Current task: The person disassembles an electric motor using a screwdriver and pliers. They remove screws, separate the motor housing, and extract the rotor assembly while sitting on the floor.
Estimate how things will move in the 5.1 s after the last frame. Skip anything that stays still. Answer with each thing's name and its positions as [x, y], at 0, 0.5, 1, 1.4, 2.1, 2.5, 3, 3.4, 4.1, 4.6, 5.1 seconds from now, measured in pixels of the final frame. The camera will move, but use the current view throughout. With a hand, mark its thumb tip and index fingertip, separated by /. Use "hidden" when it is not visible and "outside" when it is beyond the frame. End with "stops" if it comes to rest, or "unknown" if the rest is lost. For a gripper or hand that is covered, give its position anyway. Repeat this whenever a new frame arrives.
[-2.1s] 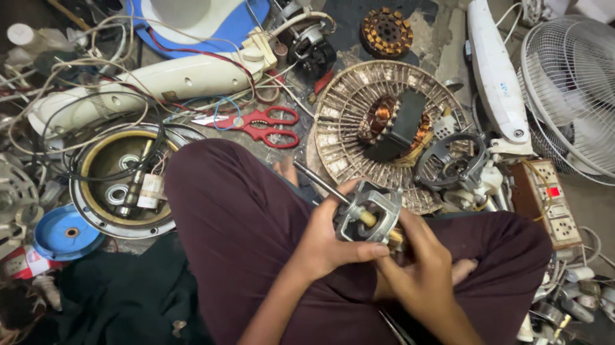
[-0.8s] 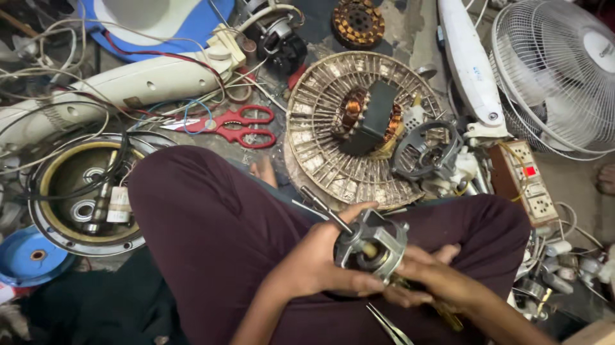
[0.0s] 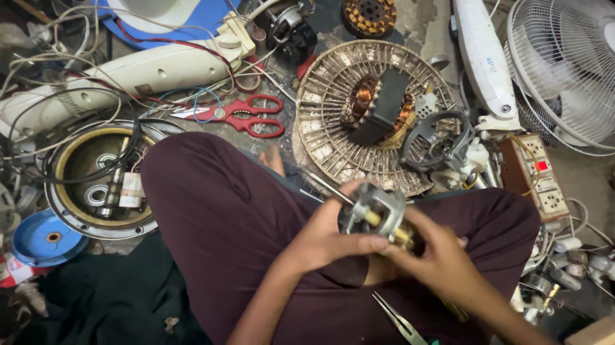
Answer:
gray metal motor end cover: [374, 213] [368, 212] [367, 208] [369, 210] [365, 214] [367, 215] [369, 217] [364, 215] [352, 208] stops
rotor with long steel shaft: [399, 234] [392, 237] [387, 234] [387, 236] [384, 237] [387, 238] [385, 246] [379, 243] [378, 229] stops
left hand: [376, 249]/[374, 188] [369, 233]/[363, 184] [370, 234]/[365, 181] [373, 238]/[375, 190] [366, 230]/[369, 192] [372, 233]/[374, 198] [368, 234]/[373, 194] [363, 227]/[366, 191] [354, 223]/[353, 181] [356, 229]/[354, 182] [355, 229]/[355, 184]
right hand: [389, 256]/[386, 223] [414, 204]/[372, 254] [399, 232]/[406, 210] [392, 231]/[387, 224] [401, 232]/[373, 244] [376, 254]/[394, 210] [399, 226]/[379, 247] [396, 229]/[380, 218] [413, 257]/[401, 241] [423, 266]/[410, 268] [432, 265]/[418, 260]

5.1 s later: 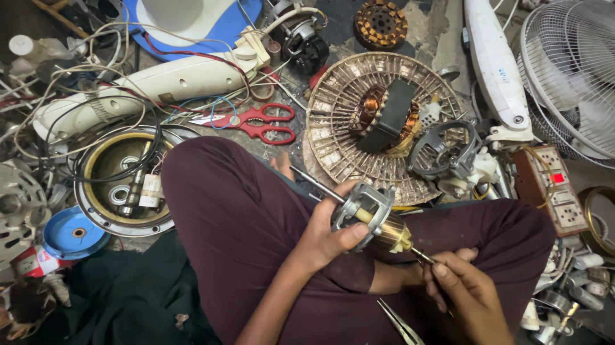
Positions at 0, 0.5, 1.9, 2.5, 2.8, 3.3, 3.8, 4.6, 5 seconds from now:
gray metal motor end cover: [362, 212] [363, 212] [370, 244] [281, 170] [299, 114] [383, 83] stops
rotor with long steel shaft: [389, 233] [390, 232] [400, 265] [458, 328] [449, 332] [431, 320] [434, 332] [459, 290] [461, 286]
motor end housing with white gearbox: [449, 152] [449, 152] [449, 152] [449, 152] [449, 152] [449, 152] [478, 196] [387, 253] [390, 253]
left hand: [363, 230]/[364, 187] [363, 230]/[364, 187] [386, 273]/[376, 211] [266, 174]/[292, 153] [338, 121]/[281, 95] [411, 49]/[384, 46] [463, 215]/[498, 182] [354, 239]/[371, 231] [356, 238]/[375, 229]
right hand: [441, 270]/[427, 266] [436, 265]/[422, 270] [386, 278]/[385, 236] [445, 339]/[438, 313] [439, 334]/[430, 312] [432, 305]/[423, 291] [434, 309]/[418, 295] [472, 313]/[468, 272] [448, 301]/[470, 270]

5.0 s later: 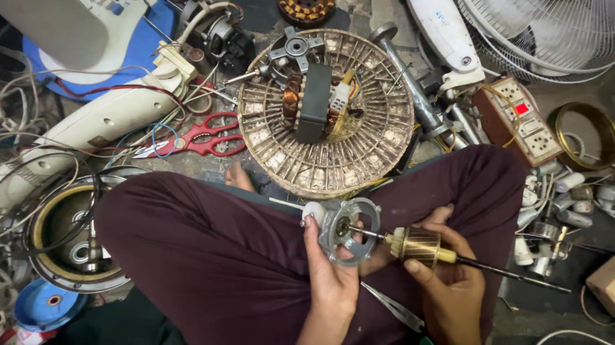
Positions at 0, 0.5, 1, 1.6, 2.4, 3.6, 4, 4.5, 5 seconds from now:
rotor with long steel shaft: [419, 245] [390, 246] [376, 224] [385, 228] [373, 231] [378, 225] stops
motor end housing with white gearbox: [346, 229] [346, 222] [346, 214] [350, 217] [347, 216] [343, 210] stops
left hand: [308, 222]/[330, 207] [314, 213]/[331, 205] [321, 213]/[325, 202] [327, 215]/[328, 202] [330, 218]/[327, 200] [328, 213]/[325, 196] [328, 212]/[324, 194] stops
right hand: [408, 264]/[427, 227] [380, 262]/[398, 221] [361, 235]/[383, 212] [498, 263]/[501, 259] [467, 294]/[478, 306] [483, 283]/[483, 314] [477, 271]/[469, 309] [466, 285]/[468, 303] [466, 285]/[469, 303]

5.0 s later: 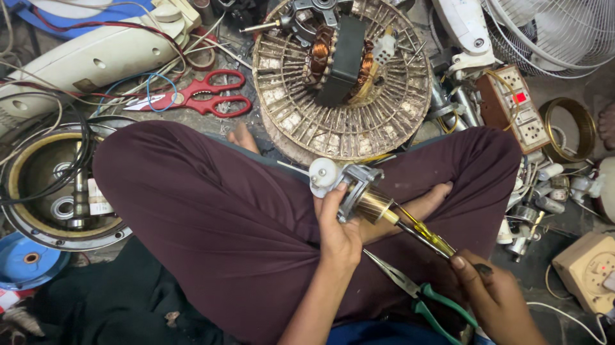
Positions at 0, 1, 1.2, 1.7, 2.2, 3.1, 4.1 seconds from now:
rotor with long steel shaft: [374, 205] [365, 204] [365, 204] [365, 205] [370, 203] [366, 205] [381, 219]
motor end housing with white gearbox: [346, 187] [343, 186] [343, 186] [343, 187] [346, 185] [347, 187] [360, 198]
left hand: [339, 189]/[330, 171] [327, 184]/[340, 172] [326, 184]/[341, 172] [327, 184]/[340, 173] [333, 186]/[328, 172] [332, 188]/[330, 175] [353, 197]/[339, 174]
right hand: [458, 265]/[458, 282] [458, 289]/[458, 282] [463, 283]/[463, 279] [460, 280]/[462, 275] [468, 261]/[464, 268] [496, 257]/[452, 254] [407, 244]/[399, 252]

